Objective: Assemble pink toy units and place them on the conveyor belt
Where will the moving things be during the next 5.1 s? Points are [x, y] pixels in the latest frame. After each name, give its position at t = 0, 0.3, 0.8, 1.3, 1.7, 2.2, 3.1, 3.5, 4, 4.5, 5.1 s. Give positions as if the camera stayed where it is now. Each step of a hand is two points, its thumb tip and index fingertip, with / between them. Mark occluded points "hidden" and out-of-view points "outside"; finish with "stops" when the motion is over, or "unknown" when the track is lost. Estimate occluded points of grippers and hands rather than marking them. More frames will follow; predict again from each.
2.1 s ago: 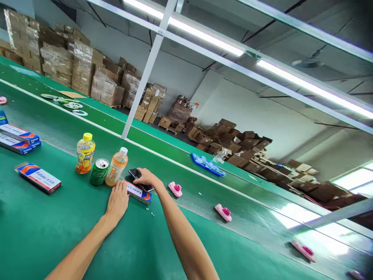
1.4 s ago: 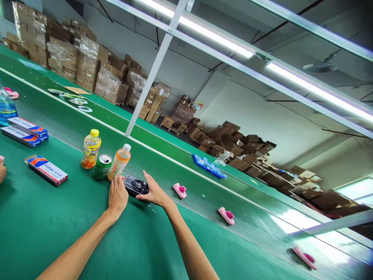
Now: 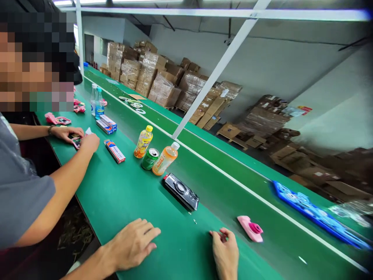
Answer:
pink toy camera: hidden hidden [108, 178] [108, 178] [108, 178] [107, 181] [158, 263] [153, 267] stops
small flat battery: hidden hidden [99, 168] [99, 168] [99, 168] [99, 168] [149, 241] [143, 236] [138, 232] [141, 231] [145, 229]
left hand: [153, 244]/[161, 234] [150, 232]/[151, 220] [146, 236]/[149, 236] [141, 235]/[142, 240] [143, 234]/[143, 238] [98, 178]/[97, 175] [143, 241]/[141, 242] [146, 240]/[150, 233] [143, 237]/[146, 241] [141, 238]/[147, 238] [144, 227]/[146, 227]
right hand: [211, 227]/[218, 227] [166, 246]/[166, 238] [157, 257]/[159, 253] [152, 262]/[153, 255] [149, 261]/[150, 255] [118, 180]/[119, 180] [155, 248]/[152, 236] [145, 239]/[143, 240] [146, 235]/[143, 238] [143, 239]/[141, 242] [139, 271]/[131, 261]

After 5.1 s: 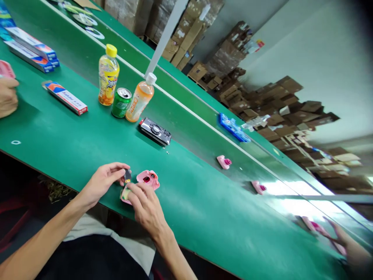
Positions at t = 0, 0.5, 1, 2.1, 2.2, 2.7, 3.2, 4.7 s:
small flat battery: [128, 175] [132, 174] hidden [144, 202] [142, 202] [137, 196] [135, 193] [140, 196]
left hand: [128, 170]/[130, 169] [128, 168]/[127, 163] [137, 196]/[153, 186] [131, 206]/[146, 188] [129, 194]/[141, 187] [129, 188]/[135, 187] [128, 193]/[135, 190] [129, 200]/[135, 194]
right hand: [129, 199]/[121, 196] outside [151, 206]/[138, 196] [143, 207]/[141, 198] [143, 207]/[141, 198] [138, 201]/[135, 197] [140, 200]/[133, 198] [129, 162]/[137, 169]

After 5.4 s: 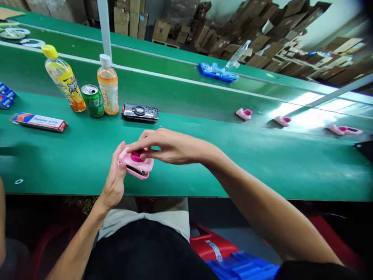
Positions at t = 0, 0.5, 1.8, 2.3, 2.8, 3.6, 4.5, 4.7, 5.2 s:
pink toy camera: [136, 163] [136, 140] [157, 152] [174, 167] [175, 167] [160, 176] [153, 151] [151, 138] [150, 128]
left hand: [121, 160]/[123, 144] [124, 137]/[130, 133] [152, 150]/[147, 142] [177, 159]/[165, 145] [175, 162]/[169, 152] [156, 191]/[153, 162] [137, 147]/[144, 139] [136, 136]/[146, 130] [132, 126]/[149, 126]
right hand: [141, 155]/[125, 156] [135, 147]/[140, 147] [161, 153]/[164, 154] [165, 131]/[156, 144] [187, 165]/[179, 173] [168, 181]/[170, 159] [149, 153]/[147, 133] [144, 142]/[143, 117] [153, 135]/[151, 132]

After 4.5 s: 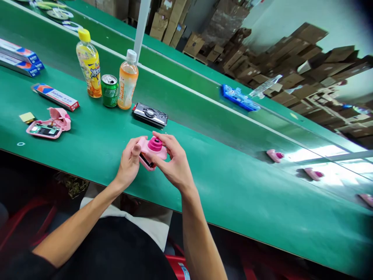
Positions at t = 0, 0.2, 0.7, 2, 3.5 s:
pink toy camera: [152, 152] [153, 138] [154, 129] [157, 142] [215, 129]
pink toy camera: [50, 125] [50, 125] [50, 125] [50, 125] [137, 161]
small flat battery: [27, 117] [27, 117] [27, 117] [27, 117] [120, 145]
left hand: [137, 143]/[146, 138] [139, 131]/[150, 129] [138, 121]/[154, 127] [148, 131]/[153, 133] [121, 149]/[119, 143]
right hand: [146, 152]/[150, 132] [145, 139]/[151, 115] [156, 136]/[154, 133] [160, 146]/[162, 147] [160, 159]/[158, 155]

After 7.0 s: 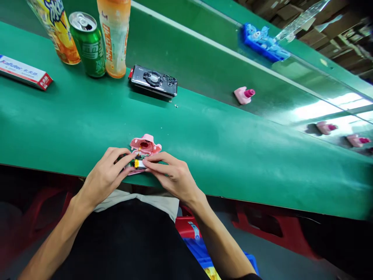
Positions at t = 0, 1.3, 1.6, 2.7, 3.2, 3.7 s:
pink toy camera: [142, 154] [140, 151] [139, 146] [124, 108] [134, 107] [139, 118]
left hand: [132, 168]/[138, 153] [132, 172]/[135, 163] [133, 171]/[136, 164] [84, 103]/[105, 88] [112, 105]/[117, 97] [123, 112]/[127, 104]
right hand: [148, 168]/[140, 166] [164, 155]/[161, 150] [127, 127]/[148, 139] [117, 98]/[131, 112] [136, 115]/[138, 116] [144, 127]/[152, 117]

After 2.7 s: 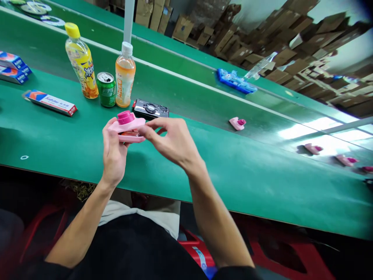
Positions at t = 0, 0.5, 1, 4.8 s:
pink toy camera: [128, 128] [140, 129] [148, 129] hidden
left hand: [112, 125]/[122, 116] [126, 126]/[128, 121] [132, 130]/[133, 125] [69, 131]/[63, 124]
right hand: [132, 123]/[138, 131] [141, 133]/[141, 133] [146, 140]/[151, 134] unknown

